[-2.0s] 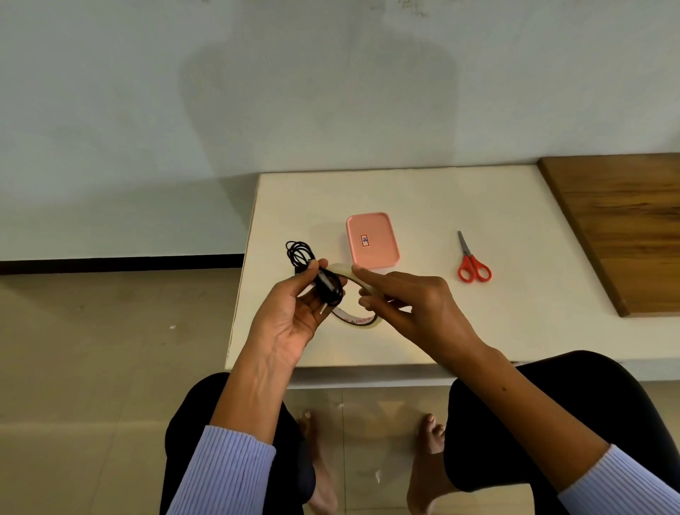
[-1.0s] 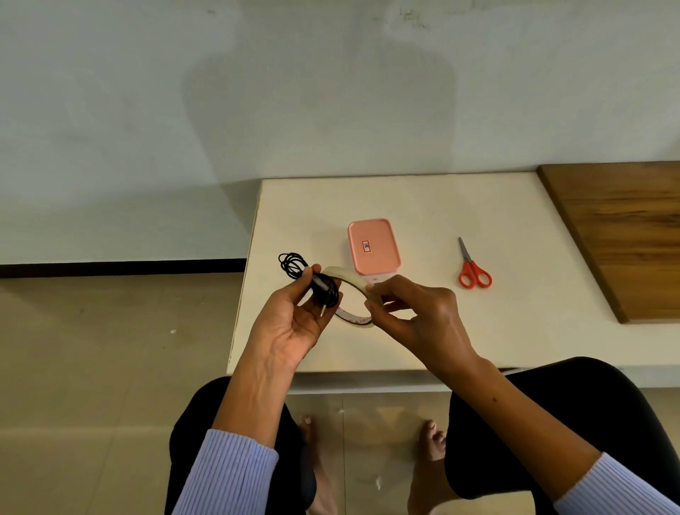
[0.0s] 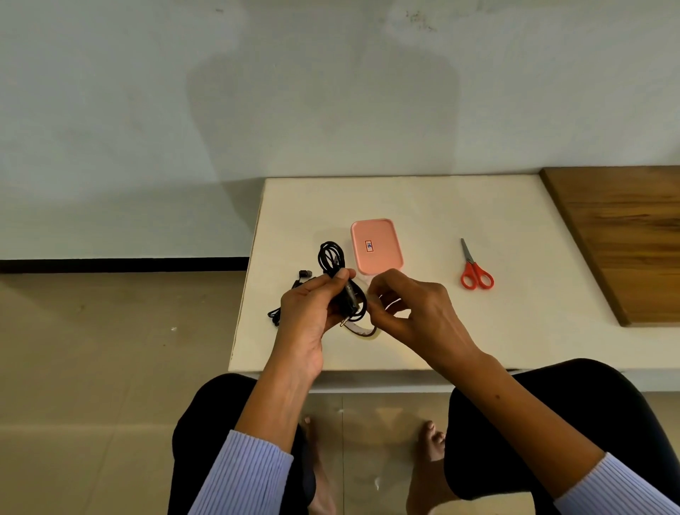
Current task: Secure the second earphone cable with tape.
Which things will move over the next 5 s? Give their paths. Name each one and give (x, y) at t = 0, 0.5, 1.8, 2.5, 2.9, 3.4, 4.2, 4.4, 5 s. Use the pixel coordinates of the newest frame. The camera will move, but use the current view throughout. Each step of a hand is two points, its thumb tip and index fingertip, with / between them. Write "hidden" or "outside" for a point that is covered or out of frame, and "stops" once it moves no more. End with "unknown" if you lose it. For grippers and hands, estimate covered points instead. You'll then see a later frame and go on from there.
coiled black earphone cable: (343, 282) (336, 299) (342, 282) (340, 283) (339, 282) (337, 281) (332, 290) (352, 284) (350, 283)
roll of clear tape: (359, 308) (372, 299) (359, 308) (357, 309) (357, 309) (357, 307) (365, 308) stops
left hand: (346, 272)/(353, 269) (341, 283)/(350, 287) (346, 273)/(355, 274) (342, 272)/(350, 273) (341, 273)/(349, 273) (339, 272)/(347, 271) (338, 281)/(350, 286) (360, 275)/(373, 280) (354, 275)/(364, 277)
right hand: (369, 300)/(371, 295) (387, 292)/(376, 282) (369, 298)/(370, 293) (365, 296)/(369, 290) (364, 296)/(367, 290) (364, 296)/(363, 286) (386, 289)/(371, 283) (383, 285)/(367, 274) (369, 299)/(372, 287)

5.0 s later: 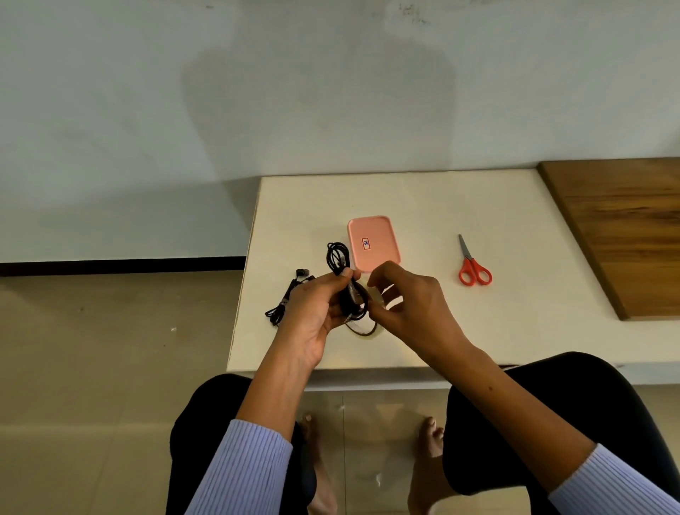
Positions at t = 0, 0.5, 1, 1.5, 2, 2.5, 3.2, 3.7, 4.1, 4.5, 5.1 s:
coiled black earphone cable: (347, 281) (342, 282) (338, 282) (333, 282) (332, 277) (344, 282) (323, 277) (347, 282) (339, 277) (325, 275) (317, 274)
roll of clear tape: (363, 310) (359, 308) (356, 308) (355, 306) (361, 296) (372, 295) (362, 295) (374, 299) (367, 299) (360, 298) (356, 295)
left hand: (351, 273)/(361, 275) (346, 275)/(354, 273) (343, 276)/(350, 275) (339, 275)/(345, 274) (337, 268)/(344, 268) (347, 274)/(356, 274) (330, 267)/(338, 266) (352, 272)/(361, 272) (343, 268)/(350, 269) (333, 265)/(342, 265) (324, 263)/(333, 263)
right hand: (366, 297)/(369, 285) (365, 294)/(369, 289) (363, 294)/(367, 289) (358, 298)/(367, 294) (366, 285)/(355, 293) (370, 283)/(366, 301) (371, 296)/(357, 298) (382, 284)/(364, 301) (380, 287)/(359, 293) (379, 293)/(354, 292) (375, 294)/(348, 296)

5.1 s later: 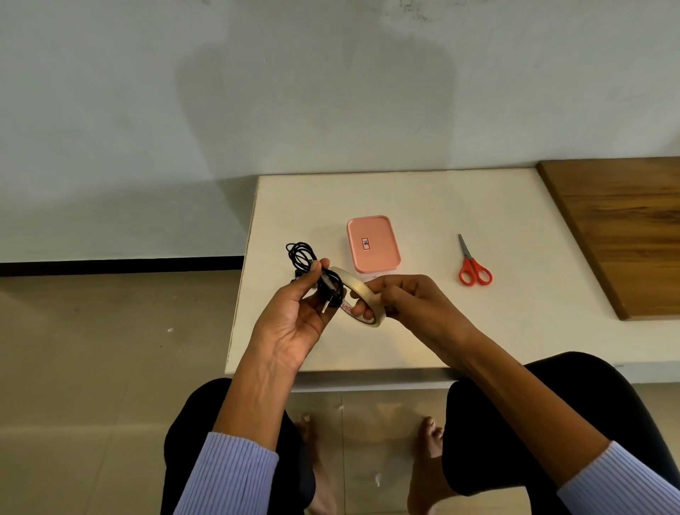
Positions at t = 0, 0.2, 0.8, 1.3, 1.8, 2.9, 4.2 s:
coiled black earphone cable: (317, 275) (314, 275) (343, 282) (333, 278) (337, 280) (352, 310) (327, 288)
roll of clear tape: (356, 296) (354, 296) (371, 300) (364, 297) (368, 300) (383, 283) (354, 310)
left hand: (323, 263)/(333, 264) (321, 262)/(331, 264) (346, 274)/(355, 273) (338, 271)/(344, 271) (342, 271)/(349, 272) (355, 297)/(367, 297) (332, 279)/(340, 279)
right hand: (376, 295)/(349, 297) (375, 301)/(349, 299) (380, 290)/(362, 301) (374, 295)/(352, 294) (366, 281)/(359, 303) (401, 275)/(398, 269) (354, 303)/(367, 297)

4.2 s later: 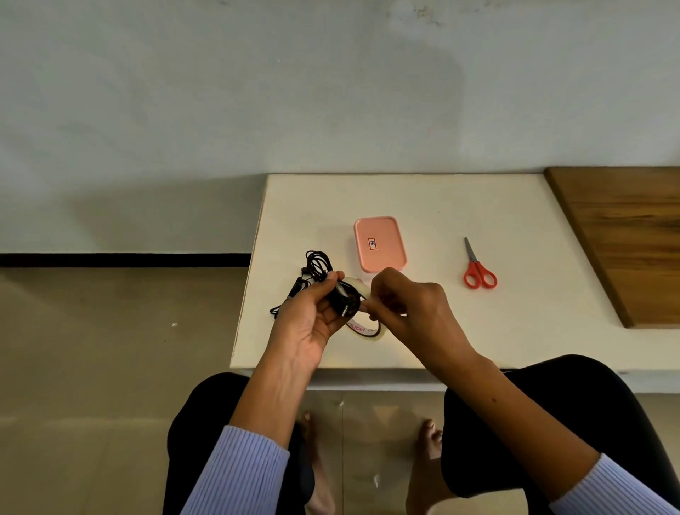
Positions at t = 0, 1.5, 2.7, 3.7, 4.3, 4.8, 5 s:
coiled black earphone cable: (334, 286) (322, 286) (311, 281) (360, 287) (346, 288) (348, 288) (341, 281)
roll of clear tape: (360, 308) (357, 313) (347, 303) (398, 327) (381, 328) (382, 332) (387, 326)
left hand: (339, 277)/(346, 277) (329, 279)/(334, 278) (320, 274)/(328, 274) (366, 278)/(382, 279) (354, 279)/(369, 284) (355, 280)/(370, 284) (349, 272)/(362, 276)
right hand: (360, 301)/(374, 295) (358, 297)/(369, 292) (383, 297)/(385, 296) (375, 281)/(386, 283) (381, 307)/(369, 281) (370, 301)/(363, 287) (376, 301)/(368, 292)

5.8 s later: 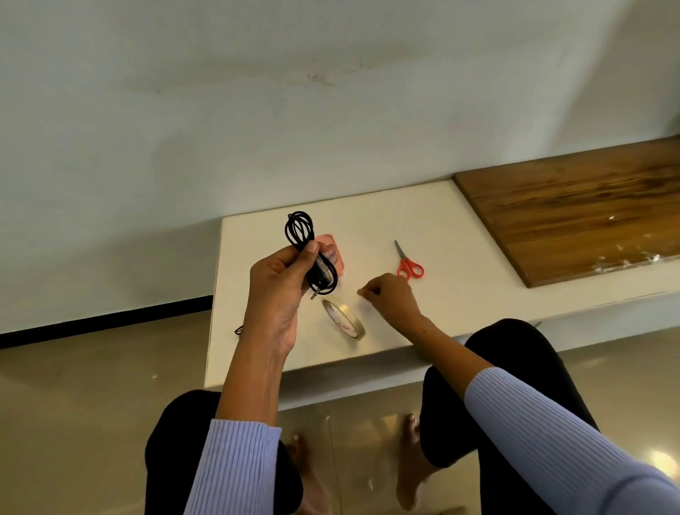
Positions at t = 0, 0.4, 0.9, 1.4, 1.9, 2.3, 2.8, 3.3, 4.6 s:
coiled black earphone cable: (311, 254) (315, 255) (310, 248) (304, 245) (303, 245) (304, 246) (298, 247) (272, 251) (278, 274)
roll of clear tape: (343, 319) (340, 320) (340, 299) (340, 296) hidden hidden hidden (335, 300) (375, 257)
red-handled scissors: (406, 262) (400, 269) (384, 293) (382, 286) (350, 298) (339, 288) (343, 293) (364, 300) (399, 261)
strip of clear tape: hidden hidden hidden hidden hidden hidden (322, 248) (300, 247) (302, 270)
left hand: (314, 244)/(324, 240) (318, 246)/(327, 242) (313, 241)/(321, 236) (307, 239)/(319, 233) (306, 237)/(317, 235) (309, 238)/(321, 236) (303, 238)/(314, 238) (278, 243)/(285, 242) (282, 267)/(290, 266)
right hand: (362, 290)/(365, 290) (401, 283)/(401, 274) (383, 297)/(391, 296) (379, 289)/(385, 294) (351, 282)/(325, 316) (348, 271)/(308, 301) (336, 287)/(328, 309) (330, 305)/(360, 300) (389, 271)/(415, 259)

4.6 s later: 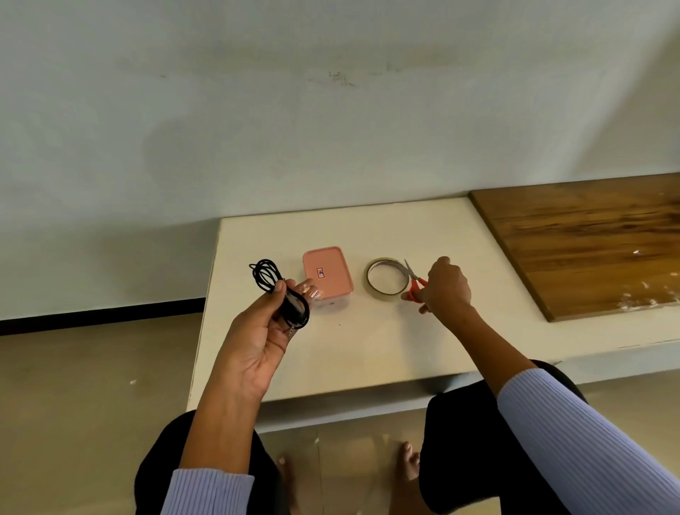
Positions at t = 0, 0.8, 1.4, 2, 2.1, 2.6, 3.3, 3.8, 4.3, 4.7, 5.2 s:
coiled black earphone cable: (282, 294) (295, 296) (300, 298) (304, 302) (302, 303) (287, 299) (290, 297) (295, 303) (296, 324) (322, 326) (331, 329)
red-handled scissors: (413, 284) (425, 280) (433, 277) stops
strip of clear tape: (310, 291) (325, 293) (329, 296) (331, 305) (330, 307) (319, 303) (319, 302) (321, 304) (326, 310) (322, 325) (334, 323)
left hand: (287, 286)/(297, 286) (306, 287)/(311, 289) (310, 290)/(319, 290) (306, 293)/(320, 293) (308, 294)/(318, 294) (294, 290)/(304, 288) (294, 289)/(304, 286) (300, 293)/(311, 293) (300, 315)/(307, 322) (320, 321)/(332, 333) (327, 315)/(347, 325)
right hand: (401, 293)/(430, 282) (428, 297)/(431, 286) (437, 286)/(438, 279) (346, 291)/(339, 305) (338, 297)/(336, 306) (343, 318)/(328, 304) (340, 314)/(331, 302) (327, 304)/(326, 312) (327, 315)/(328, 318) (321, 325)/(321, 329) (332, 320)/(333, 323)

